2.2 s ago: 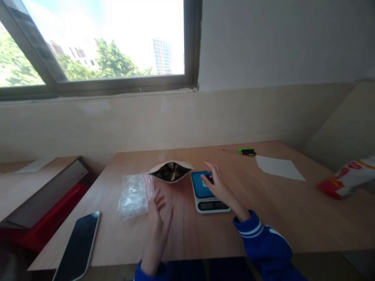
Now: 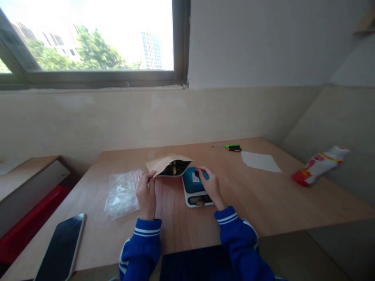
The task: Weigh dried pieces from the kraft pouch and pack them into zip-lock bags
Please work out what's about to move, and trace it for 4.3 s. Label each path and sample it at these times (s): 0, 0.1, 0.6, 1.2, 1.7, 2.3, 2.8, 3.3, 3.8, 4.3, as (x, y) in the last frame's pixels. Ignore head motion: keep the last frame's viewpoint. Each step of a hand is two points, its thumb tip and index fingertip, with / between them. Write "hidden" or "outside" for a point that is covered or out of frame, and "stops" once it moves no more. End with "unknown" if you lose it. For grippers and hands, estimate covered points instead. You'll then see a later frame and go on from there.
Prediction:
small brown oblong dried piece: (200, 203) (193, 201) (181, 215) stops
right hand: (199, 168)/(196, 167) (198, 169)/(195, 168) (198, 191)/(193, 192) outside/(200, 264) (209, 271)/(198, 265) (205, 275)/outside outside outside outside (230, 181)/(226, 181)

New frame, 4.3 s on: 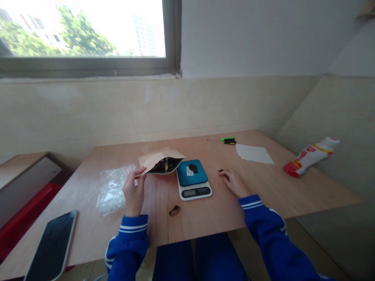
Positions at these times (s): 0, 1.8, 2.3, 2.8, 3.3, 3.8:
kraft paper pouch with red label: (161, 162) (152, 151) (149, 149) (164, 176) (170, 165) (143, 148)
left hand: (144, 174)/(144, 169) (138, 152)/(135, 152) (146, 159)/(138, 155) (150, 184)/(141, 171) (153, 173)/(157, 170) (127, 155)/(129, 154)
right hand: (224, 175)/(220, 175) (205, 193)/(200, 195) (226, 184)/(220, 177) (226, 196)/(221, 189) (226, 196)/(221, 190) (229, 194)/(224, 188)

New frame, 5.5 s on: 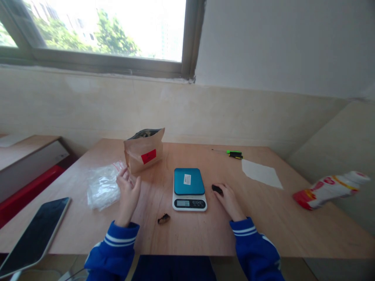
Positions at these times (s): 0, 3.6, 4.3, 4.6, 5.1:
kraft paper pouch with red label: (145, 151) (175, 135) stops
dark round dried piece: (217, 190) (192, 178) stops
right hand: (216, 190)/(212, 185) (226, 214)/(221, 206) (222, 223)/(217, 213) (215, 221)/(208, 212) (211, 226)/(203, 215)

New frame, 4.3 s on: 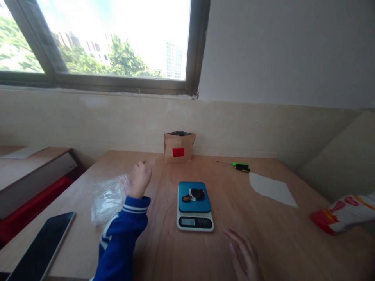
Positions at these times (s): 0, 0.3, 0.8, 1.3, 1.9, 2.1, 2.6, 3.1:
kraft paper pouch with red label: (179, 147) (179, 147) (179, 147) (179, 147) (177, 148) (177, 154) (181, 159) (178, 162)
stack of clear zip-lock bags: (109, 200) (111, 201) (112, 203) (112, 203) (105, 209) stops
left hand: (150, 168)/(147, 162) (131, 200)/(127, 195) (124, 207)/(120, 203) (125, 205)/(124, 202) (145, 194)/(145, 188) (160, 171)/(155, 164) (171, 164)/(173, 167) (165, 168)/(166, 170)
right hand: (231, 246)/(225, 234) (223, 245)/(215, 233) (219, 250)/(209, 237) (202, 230)/(193, 221) (182, 143)/(178, 140) (182, 154)/(179, 155) (183, 167)/(178, 162) (176, 169)/(171, 167)

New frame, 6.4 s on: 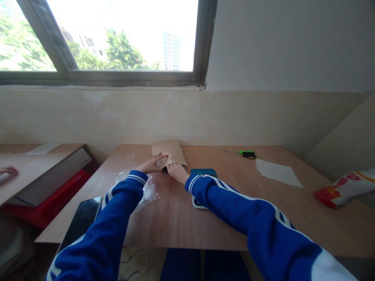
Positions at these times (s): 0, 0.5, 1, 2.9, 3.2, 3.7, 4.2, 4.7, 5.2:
pale dried slice: hidden (195, 170) (209, 184) stops
dark brown curled dried piece: hidden hidden hidden hidden hidden (181, 170) (197, 172) stops
left hand: (166, 172)/(167, 156) (166, 174)/(167, 161) (169, 179)/(170, 170) (203, 277)/outside (203, 277)/outside (205, 277)/outside (205, 279)/outside outside (208, 280)/outside
right hand: (171, 168)/(169, 167) (195, 176)/(193, 166) (213, 187)/(211, 183) unknown

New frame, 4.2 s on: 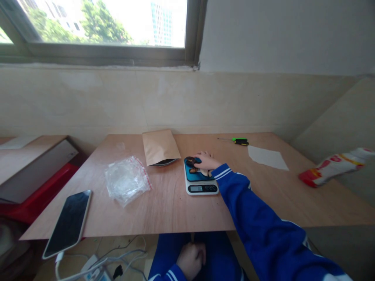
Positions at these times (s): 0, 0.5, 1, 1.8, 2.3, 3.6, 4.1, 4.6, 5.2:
thin brown dried strip: hidden hidden hidden hidden hidden hidden (191, 152) (201, 154) (203, 157)
left hand: (198, 255)/(205, 266) (200, 257)/(207, 267) (201, 256)/(209, 267) (206, 262)/outside (159, 163)/(157, 154) (161, 151)/(162, 148) (161, 149)/(160, 146) (163, 160)/(163, 158) (157, 170)/(158, 169)
right hand: (194, 164)/(191, 157) (208, 166)/(203, 163) (211, 165)/(207, 160) (236, 202)/(228, 197) (226, 203)/(217, 201) (166, 157)/(164, 157) (197, 149)/(197, 150) (205, 153)/(205, 152) (203, 159)/(199, 156)

